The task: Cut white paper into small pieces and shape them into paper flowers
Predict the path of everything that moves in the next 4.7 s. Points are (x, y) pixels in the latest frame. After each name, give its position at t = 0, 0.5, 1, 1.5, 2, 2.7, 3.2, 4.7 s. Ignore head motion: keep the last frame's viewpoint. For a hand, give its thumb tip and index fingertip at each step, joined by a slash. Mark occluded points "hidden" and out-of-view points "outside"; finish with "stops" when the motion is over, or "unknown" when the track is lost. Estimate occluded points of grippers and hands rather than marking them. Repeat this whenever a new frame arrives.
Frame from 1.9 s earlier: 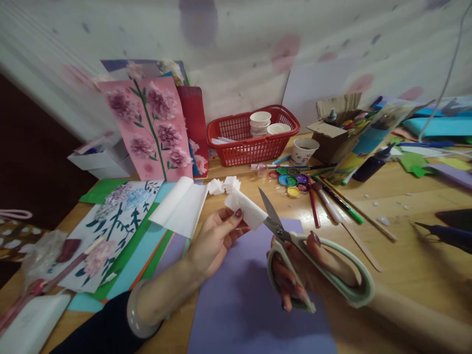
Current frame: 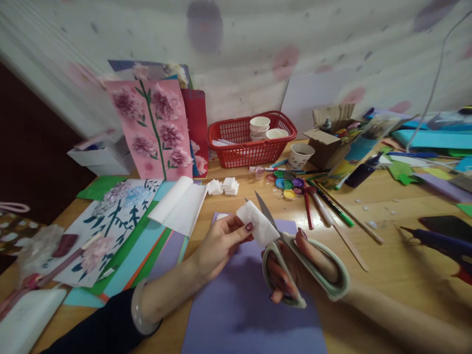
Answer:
grey-handled scissors: (281, 240) (278, 230) (254, 271) (256, 274) (256, 274) (256, 274) (256, 274) (296, 220)
folded white tissue paper: (258, 223) (240, 201) (245, 211) (266, 243) (269, 249) (265, 243) (265, 237) (209, 177)
left hand: (256, 225)/(258, 221) (237, 204)/(238, 195) (244, 214)/(248, 202) (265, 246)/(267, 238) (257, 243)/(275, 247) (253, 245)/(269, 245) (263, 245)/(267, 237) (205, 189)/(203, 184)
right hand: (297, 229)/(283, 281) (274, 237)/(280, 248) (269, 273)/(264, 272) (268, 246)/(258, 237) (275, 244)/(268, 236) (273, 247)/(264, 230) (272, 243)/(273, 235) (359, 235)/(297, 252)

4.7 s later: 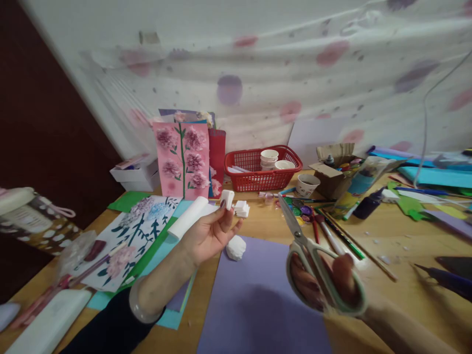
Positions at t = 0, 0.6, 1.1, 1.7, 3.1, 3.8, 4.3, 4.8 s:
grey-handled scissors: (301, 241) (303, 259) (302, 260) (300, 261) (295, 270) (294, 269) (291, 266) (280, 281)
folded white tissue paper: (227, 200) (251, 224) (253, 226) (256, 230) (263, 250) (264, 251) (261, 247) (247, 236)
left hand: (223, 210)/(223, 205) (245, 229)/(242, 227) (248, 230)/(240, 229) (256, 234)/(234, 230) (266, 257)/(238, 236) (267, 261)/(260, 236) (262, 251)/(245, 226) (243, 241)/(235, 214)
right hand: (351, 257)/(303, 272) (355, 251)/(304, 300) (348, 246)/(298, 298) (339, 247)/(298, 298) (325, 252)/(295, 306) (328, 250)/(292, 304) (309, 263)/(295, 299) unknown

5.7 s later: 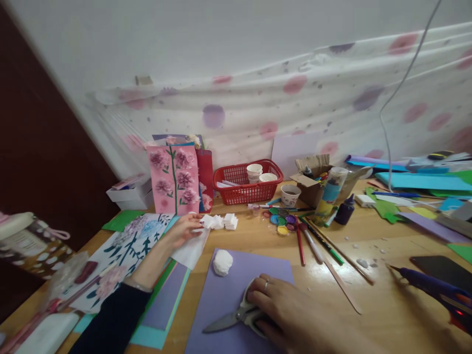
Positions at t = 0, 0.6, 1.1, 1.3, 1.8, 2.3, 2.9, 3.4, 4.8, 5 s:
folded white tissue paper: (206, 222) (230, 219) stops
white tissue paper roll: (189, 236) (189, 236) (181, 231) (181, 232) (193, 195) (233, 188) (246, 199) stops
left hand: (204, 226)/(203, 218) (229, 218)/(224, 214) (184, 230)/(178, 225) (178, 237)/(173, 231) (193, 197)/(188, 191) (241, 190)/(239, 183) (251, 201)/(246, 195) (252, 208)/(247, 197) (212, 225)/(214, 225) (212, 225)/(213, 225)
right hand: (259, 325)/(250, 315) (260, 326)/(250, 314) (264, 322)/(252, 314) (263, 320)/(250, 314) (262, 322)/(252, 315) (262, 324)/(253, 315) (260, 325)/(252, 314) (263, 328)/(250, 313) (248, 263)/(245, 269) (243, 248)/(243, 256)

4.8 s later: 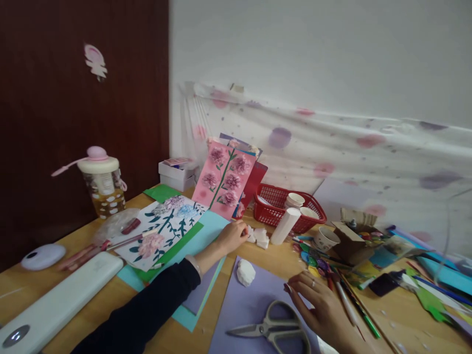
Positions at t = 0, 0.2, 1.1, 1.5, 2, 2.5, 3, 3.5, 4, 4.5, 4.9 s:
small stack of white tissue squares: (250, 233) (250, 233) (250, 233) (245, 227) (286, 266) (288, 270) (285, 265) (284, 271) (288, 270) (291, 275) (293, 279)
left hand: (246, 235)/(248, 236) (245, 235)/(247, 236) (245, 237)/(248, 230) (245, 229)/(244, 228) (281, 265)/(276, 264) (286, 270)/(279, 267) (282, 266)/(273, 260) (285, 273)/(276, 268) (287, 274)/(286, 275) (288, 276)/(284, 275) (293, 283)/(285, 280)
right hand: (290, 292)/(285, 296) (286, 274)/(282, 282) (282, 274)/(277, 287) (283, 275)/(279, 288) (298, 272)/(284, 269) (294, 270)/(288, 271) (300, 300)/(305, 289) (312, 292)/(298, 279) (299, 277)/(290, 286) (297, 278)/(292, 285) (295, 279)/(293, 285)

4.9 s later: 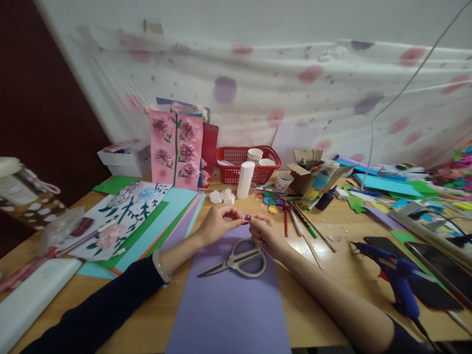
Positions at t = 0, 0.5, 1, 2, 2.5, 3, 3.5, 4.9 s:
small stack of white tissue squares: (246, 218) (245, 220) (247, 213) (231, 202) (235, 207) (243, 215) (244, 217) (249, 219)
thin white tissue square: hidden hidden hidden (244, 213) (245, 234) stops
left hand: (246, 221)/(241, 221) (248, 223)/(240, 220) (245, 218)/(245, 213) (229, 205)/(226, 198) (238, 209)/(237, 205) (245, 217)/(238, 220) (246, 222)/(240, 213) (247, 225)/(247, 218)
right hand: (247, 218)/(248, 223) (247, 219)/(247, 224) (249, 217)/(247, 220) (252, 219)/(253, 219) (254, 210)/(256, 217) (248, 221)/(248, 225) (255, 219)/(255, 218) (255, 215)/(258, 221)

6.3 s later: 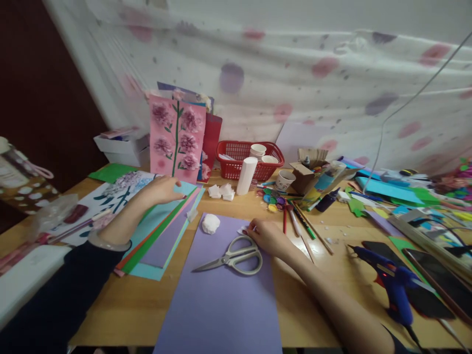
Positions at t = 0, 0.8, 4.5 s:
thin white tissue square: (246, 230) (246, 218) (253, 204)
thin white tissue square: (192, 215) (193, 221) (232, 226)
left hand: (186, 196)/(184, 188) (189, 213)/(190, 214) (237, 220)/(231, 214)
right hand: (247, 230)/(250, 232) (250, 209)/(253, 220) (250, 213)/(247, 214)

